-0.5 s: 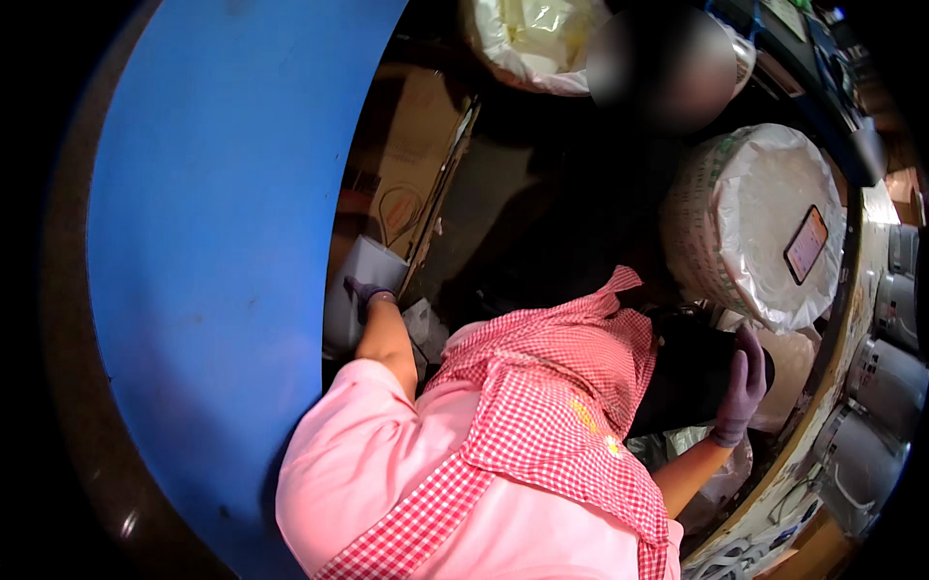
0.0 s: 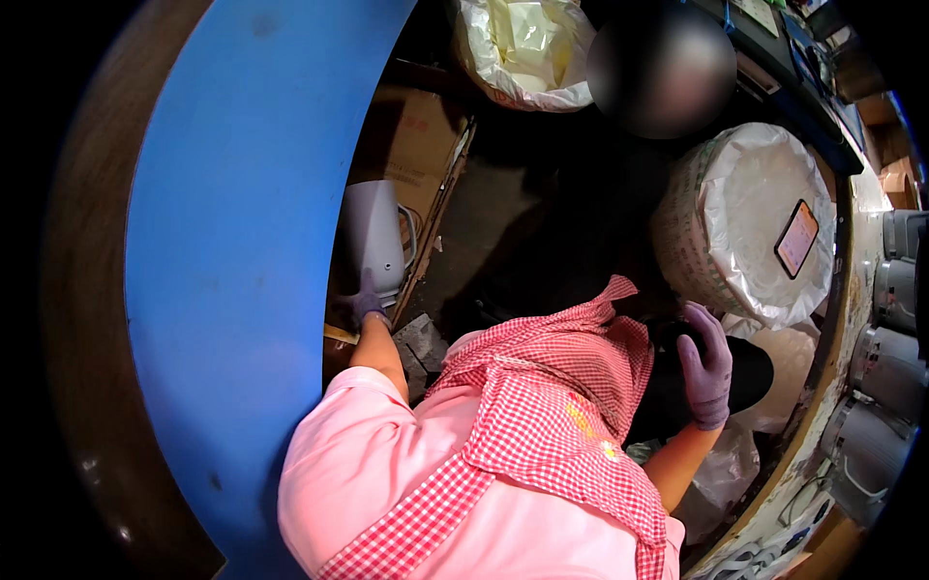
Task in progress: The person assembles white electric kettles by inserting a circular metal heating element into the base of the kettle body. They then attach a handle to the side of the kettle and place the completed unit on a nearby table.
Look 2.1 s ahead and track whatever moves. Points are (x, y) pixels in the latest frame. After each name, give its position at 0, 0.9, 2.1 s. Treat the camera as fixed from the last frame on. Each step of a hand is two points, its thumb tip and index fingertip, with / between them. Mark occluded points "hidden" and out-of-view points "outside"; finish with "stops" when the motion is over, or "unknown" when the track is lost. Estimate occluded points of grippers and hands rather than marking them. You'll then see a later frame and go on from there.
white kettle body: (374, 244) (408, 170) (684, 292)
left hand: (378, 268)/(345, 275) (421, 180)/(421, 185) (673, 134)/(692, 111)
right hand: (682, 341)/(689, 311) (636, 327)/(642, 303) (689, 382)/(718, 304)

